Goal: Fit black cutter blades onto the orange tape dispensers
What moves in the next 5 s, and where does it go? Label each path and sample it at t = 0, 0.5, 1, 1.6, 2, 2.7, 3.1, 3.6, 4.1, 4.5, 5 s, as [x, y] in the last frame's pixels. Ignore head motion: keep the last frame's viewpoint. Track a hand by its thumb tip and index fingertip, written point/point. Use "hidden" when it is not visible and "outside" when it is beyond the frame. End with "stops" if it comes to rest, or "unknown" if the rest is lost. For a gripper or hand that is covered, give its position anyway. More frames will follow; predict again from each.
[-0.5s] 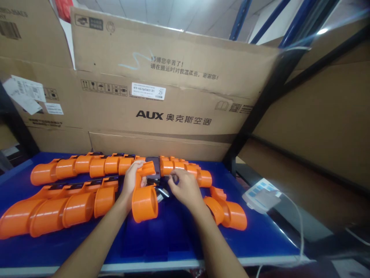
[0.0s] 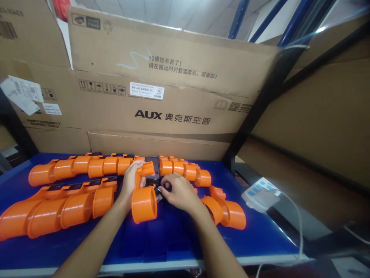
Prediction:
orange tape dispenser: [144, 198] [152, 189] [160, 180] [221, 162] [218, 176] stops
orange tape dispenser: [103, 199] [103, 199] [103, 199] [103, 199] [103, 199] [103, 199] [103, 199] [103, 199] [109, 204] [131, 199] [131, 190]
right hand: [163, 188]/[163, 187] [166, 177]/[163, 171] [164, 182]/[162, 168] [226, 156]/[229, 156] [216, 168]/[221, 171] [183, 154]/[177, 159] [174, 163]/[170, 169] [178, 162]/[172, 167] [178, 162]/[172, 167] [163, 169]/[160, 164] [156, 184]/[151, 180]

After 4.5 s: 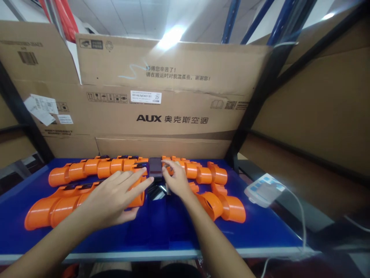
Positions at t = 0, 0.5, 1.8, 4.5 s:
orange tape dispenser: [134, 193] [135, 186] [162, 187] [148, 187]
black cutter blade: hidden hidden [165, 160] [154, 158]
left hand: [131, 200]/[150, 180] [134, 193]/[149, 172] [160, 163]/[160, 155] [151, 161]/[151, 163]
right hand: [165, 167]/[161, 163] [159, 182]/[154, 178] [164, 165]/[165, 154] [172, 174]/[171, 173]

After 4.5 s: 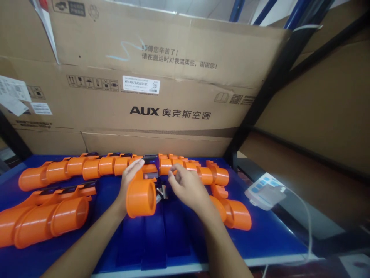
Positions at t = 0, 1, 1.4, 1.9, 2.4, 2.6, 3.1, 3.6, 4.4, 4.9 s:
orange tape dispenser: [142, 193] [153, 204] [150, 199] [151, 201] [148, 199] [151, 202] [151, 204] [143, 202] [147, 202] [150, 205]
black cutter blade: [150, 158] [152, 167] [149, 164] [150, 167] [147, 164] [149, 165] [149, 166] [148, 164] [150, 165] [155, 169]
left hand: [146, 161]/[145, 163] [158, 169]/[157, 167] [153, 165]/[152, 166] [156, 167]/[154, 168] [152, 164]/[151, 166] [151, 164]/[153, 168] [150, 165]/[153, 167] [146, 163]/[148, 166] [150, 164]/[150, 167] [153, 166]/[154, 169]
right hand: [170, 175]/[169, 174] [163, 176]/[158, 170] [160, 176]/[158, 161] [163, 180]/[158, 167] [159, 176]/[155, 163] [159, 175]/[157, 165] [162, 174]/[156, 171] [168, 181]/[166, 183] [173, 166]/[168, 164] [161, 173]/[156, 166]

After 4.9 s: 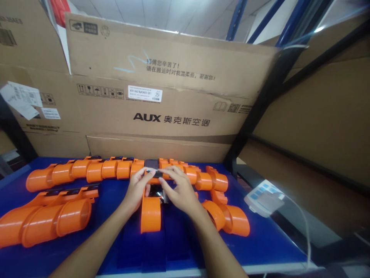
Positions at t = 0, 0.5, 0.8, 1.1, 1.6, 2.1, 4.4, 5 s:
orange tape dispenser: [151, 208] [146, 203] [147, 204] [147, 205] [150, 207] [153, 214] [148, 193] [121, 202]
black cutter blade: [156, 173] [172, 176] [168, 185] hidden hidden hidden hidden hidden
left hand: [155, 170]/[155, 173] [147, 164]/[148, 173] [149, 166]/[147, 173] [149, 166]/[148, 173] [154, 169]/[154, 174] [160, 176]/[160, 173] [135, 160]/[137, 154] [121, 211]/[132, 185]
right hand: [162, 178]/[157, 171] [172, 176]/[166, 175] [167, 186]/[162, 183] [167, 185]/[166, 187] [166, 172]/[163, 171] [161, 175]/[159, 175] [153, 199]/[150, 175] [185, 169]/[173, 160]

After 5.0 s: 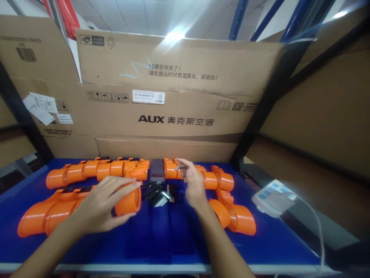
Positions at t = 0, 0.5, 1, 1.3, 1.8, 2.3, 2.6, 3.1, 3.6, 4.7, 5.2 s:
orange tape dispenser: [128, 195] [111, 210] [108, 209] stops
orange tape dispenser: [131, 164] [131, 164] [131, 170] [132, 168] [144, 171] [165, 193] [165, 193] [155, 196] [160, 197] hidden [145, 194]
black cutter blade: hidden hidden hidden hidden [152, 150] [166, 162] [165, 162] [157, 163] [160, 166] hidden [151, 162]
left hand: [129, 207]/[138, 183] [112, 228]/[128, 196] [130, 177]/[138, 159] [129, 175]/[141, 158] [139, 182]/[158, 157] [163, 185]/[163, 164] [148, 163]/[154, 160] [155, 167]/[156, 167] [158, 168]/[157, 164] unknown
right hand: [188, 168]/[177, 159] [188, 169]/[174, 167] [186, 169]/[172, 167] [186, 169]/[173, 167] [172, 169]/[170, 160] [167, 173]/[168, 165] [166, 172]/[165, 164] [163, 175]/[163, 174] [166, 178]/[166, 183] [167, 191]/[166, 189] [166, 190]/[165, 189]

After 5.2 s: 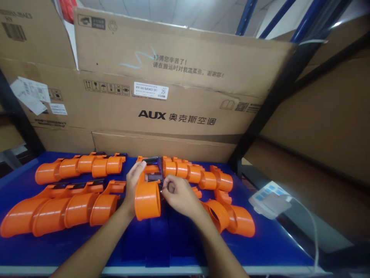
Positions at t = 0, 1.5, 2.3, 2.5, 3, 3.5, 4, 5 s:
orange tape dispenser: [147, 195] [153, 201] [156, 204] [157, 207] [152, 207] [147, 199] [148, 199] [141, 198]
black cutter blade: [151, 160] [153, 167] [154, 168] [155, 168] [153, 167] [150, 163] [151, 164] [168, 169]
left hand: [146, 162]/[145, 169] [157, 167]/[158, 166] [160, 168]/[158, 168] [160, 169]/[159, 170] [157, 168]/[157, 169] [148, 161]/[151, 165] [150, 163]/[150, 165] [138, 158]/[148, 165]
right hand: [165, 189]/[163, 188] [165, 178]/[162, 162] [166, 179]/[162, 165] [165, 178]/[163, 166] [176, 171]/[170, 173] [171, 183]/[168, 185] [165, 183]/[165, 182] [170, 172]/[169, 167]

